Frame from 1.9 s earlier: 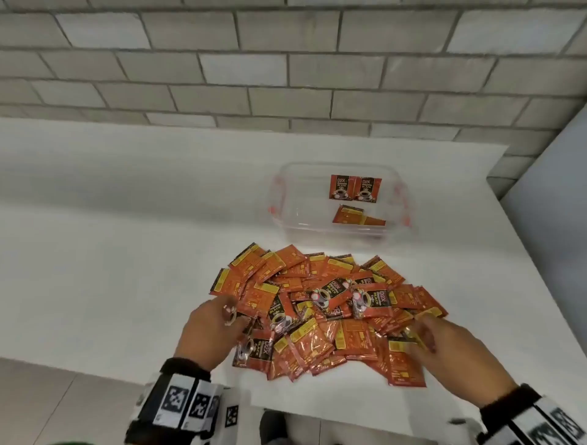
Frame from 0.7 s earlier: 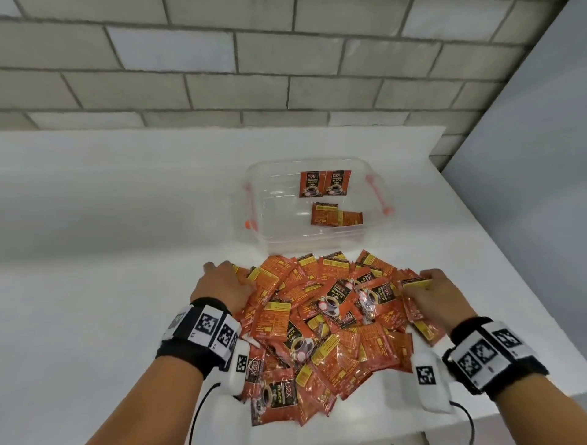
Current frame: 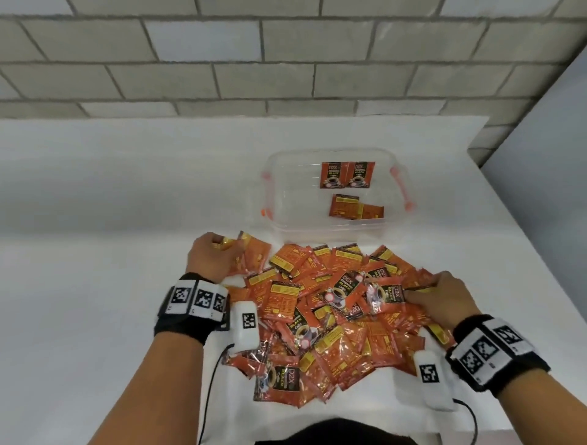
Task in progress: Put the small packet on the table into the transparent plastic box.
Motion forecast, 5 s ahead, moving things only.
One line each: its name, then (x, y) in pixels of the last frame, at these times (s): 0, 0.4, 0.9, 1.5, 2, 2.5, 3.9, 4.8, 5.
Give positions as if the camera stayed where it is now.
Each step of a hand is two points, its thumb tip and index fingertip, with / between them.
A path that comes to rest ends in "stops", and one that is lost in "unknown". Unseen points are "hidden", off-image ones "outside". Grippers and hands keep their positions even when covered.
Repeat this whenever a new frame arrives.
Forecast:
bunch of orange coffee packets: (244, 252) (244, 253) (249, 246) (300, 192) (313, 211) (299, 209) stops
bunch of orange coffee packets: (418, 284) (430, 275) (394, 251) (397, 196) (346, 204) (336, 205) stops
bunch of orange coffee packets: hidden hidden hidden hidden hidden (385, 287) (333, 278) (322, 262) (317, 259)
left hand: (243, 241)/(229, 245) (245, 241)/(230, 244) (250, 235)/(235, 237) (293, 181)/(287, 173) (322, 190)/(303, 190) (272, 192)/(272, 199) (313, 304)/(298, 277) (282, 293)/(270, 272) (263, 277)/(248, 269)
right hand: (401, 294)/(425, 286) (419, 272)/(435, 256) (389, 260)/(398, 252) (405, 192)/(402, 187) (342, 189)/(353, 199) (366, 233)/(364, 230) (330, 294)/(324, 250) (327, 271)/(327, 259) (325, 269)/(324, 254)

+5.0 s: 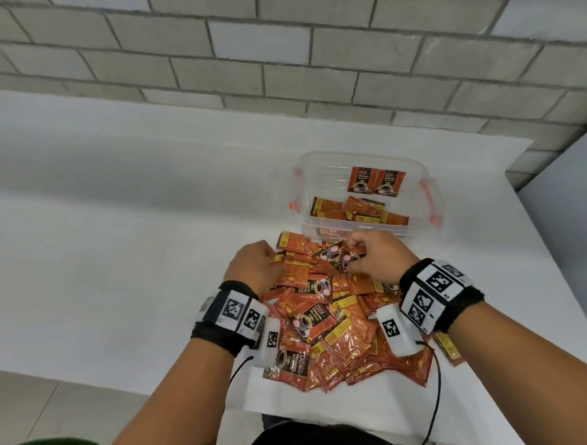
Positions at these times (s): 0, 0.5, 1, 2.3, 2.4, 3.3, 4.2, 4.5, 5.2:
bunch of orange coffee packets: (248, 280) (251, 278) (273, 261) (287, 239) (293, 244) (261, 192) (327, 209) stops
bunch of orange coffee packets: (340, 254) (319, 274) (318, 274) (337, 261) (338, 261) (389, 188) (365, 209) stops
left hand: (286, 265)/(273, 256) (261, 288)/(238, 263) (276, 281)/(266, 251) (292, 242)/(286, 224) (299, 252)/(290, 233) (260, 191)/(260, 182) (305, 184)/(306, 184) (293, 240)/(287, 229) (301, 253)/(290, 244)
right hand: (346, 266)/(347, 252) (322, 289)/(326, 260) (319, 290)/(327, 265) (337, 276)/(349, 270) (339, 276)/(351, 271) (394, 183)/(387, 182) (384, 203)/(382, 197) (359, 262)/(340, 248) (364, 267)/(376, 242)

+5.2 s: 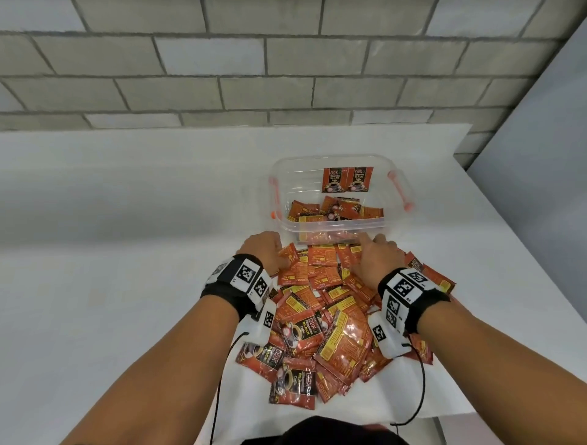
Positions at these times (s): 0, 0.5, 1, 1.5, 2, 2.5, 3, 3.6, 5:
bunch of orange coffee packets: (290, 261) (299, 259) (298, 258) (289, 259) (289, 257) (301, 258) (306, 249) (299, 217) (310, 203)
bunch of orange coffee packets: (351, 255) (357, 252) (354, 254) (383, 266) (368, 287) (366, 277) (364, 278) (410, 251) (336, 201)
left hand: (289, 262)/(277, 254) (307, 272)/(285, 255) (304, 270)/(281, 248) (294, 266)/(288, 260) (297, 263)/(289, 253) (309, 265)/(301, 253) (311, 252)/(305, 242) (292, 220)/(293, 210) (263, 303)/(242, 278)
right hand: (352, 263)/(358, 238) (347, 258)/(366, 241) (344, 265)/(368, 242) (375, 270)/(373, 262) (363, 299)/(366, 269) (359, 287)/(370, 257) (361, 289)/(368, 255) (404, 254)/(403, 245) (337, 200)/(340, 202)

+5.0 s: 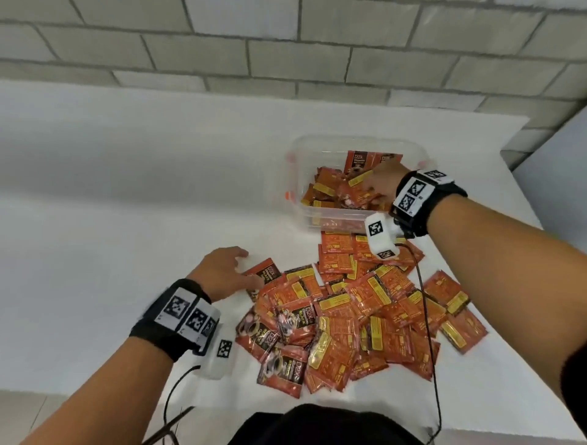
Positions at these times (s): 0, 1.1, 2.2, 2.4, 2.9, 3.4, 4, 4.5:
bunch of orange coffee packets: (263, 275) (261, 262) (299, 289) (301, 278) (303, 272) (295, 249) (302, 253) (300, 250)
bunch of orange coffee packets: (371, 293) (366, 287) (349, 314) (344, 328) (352, 314) (349, 302) (345, 293) (345, 289)
left hand: (265, 283)/(249, 255) (268, 271)/(263, 245) (299, 316)/(292, 275) (303, 304)/(296, 258) (302, 291)/(295, 252) (304, 262)/(293, 239) (307, 273)/(301, 243) (302, 262)/(299, 234)
right hand: (359, 187)/(362, 190) (359, 294)/(357, 270) (338, 335)/(335, 290) (334, 349)/(340, 300) (345, 336)/(351, 281) (346, 324)/(354, 280) (347, 312)/(348, 264) (353, 305)/(349, 273)

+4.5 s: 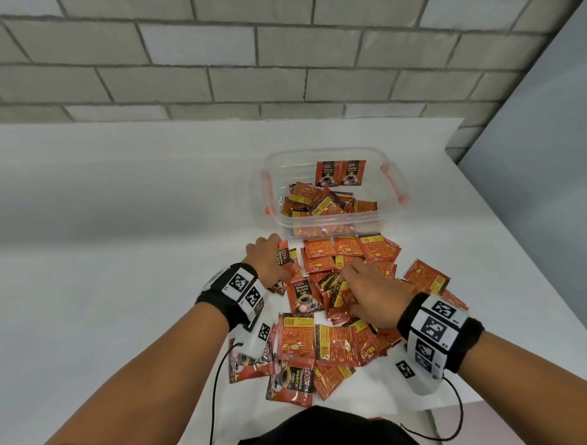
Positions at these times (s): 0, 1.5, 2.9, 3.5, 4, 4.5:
bunch of orange coffee packets: (286, 262) (315, 193) (300, 206) stops
bunch of orange coffee packets: (337, 293) (330, 194) stops
bunch of orange coffee packets: hidden hidden (325, 268) (306, 261) (319, 268) (320, 259)
bunch of orange coffee packets: hidden hidden (368, 253) (407, 250) (388, 265) (424, 259)
left hand: (290, 274)/(282, 248) (324, 208)/(307, 173) (323, 280)/(318, 255) (317, 279)/(304, 246) (325, 288)/(311, 251) (330, 273)/(318, 241)
right hand: (346, 306)/(338, 276) (327, 183)/(335, 184) (366, 271)/(369, 241) (394, 254)/(405, 245) (375, 280)/(382, 257) (410, 263)/(417, 256)

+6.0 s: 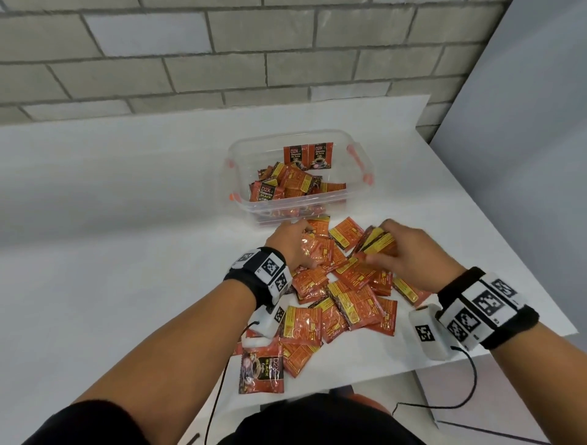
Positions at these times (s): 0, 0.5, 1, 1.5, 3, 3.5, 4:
bunch of orange coffee packets: (316, 248) (310, 249) (303, 249) (302, 247) (245, 204) (267, 154) (280, 170)
bunch of orange coffee packets: (377, 245) (267, 372) (276, 347) (290, 327) (289, 278) (298, 179) (295, 181)
left hand: (317, 267)/(310, 231) (310, 270)/(312, 229) (299, 268)/(302, 236) (298, 266)/(298, 235) (250, 209)/(245, 197) (273, 150)/(263, 156) (275, 156)/(256, 153)
right hand: (362, 258)/(368, 240) (278, 382)/(240, 357) (289, 352)/(255, 335) (299, 337)/(278, 310) (287, 295)/(272, 268) (301, 169)/(304, 170) (298, 178)/(300, 179)

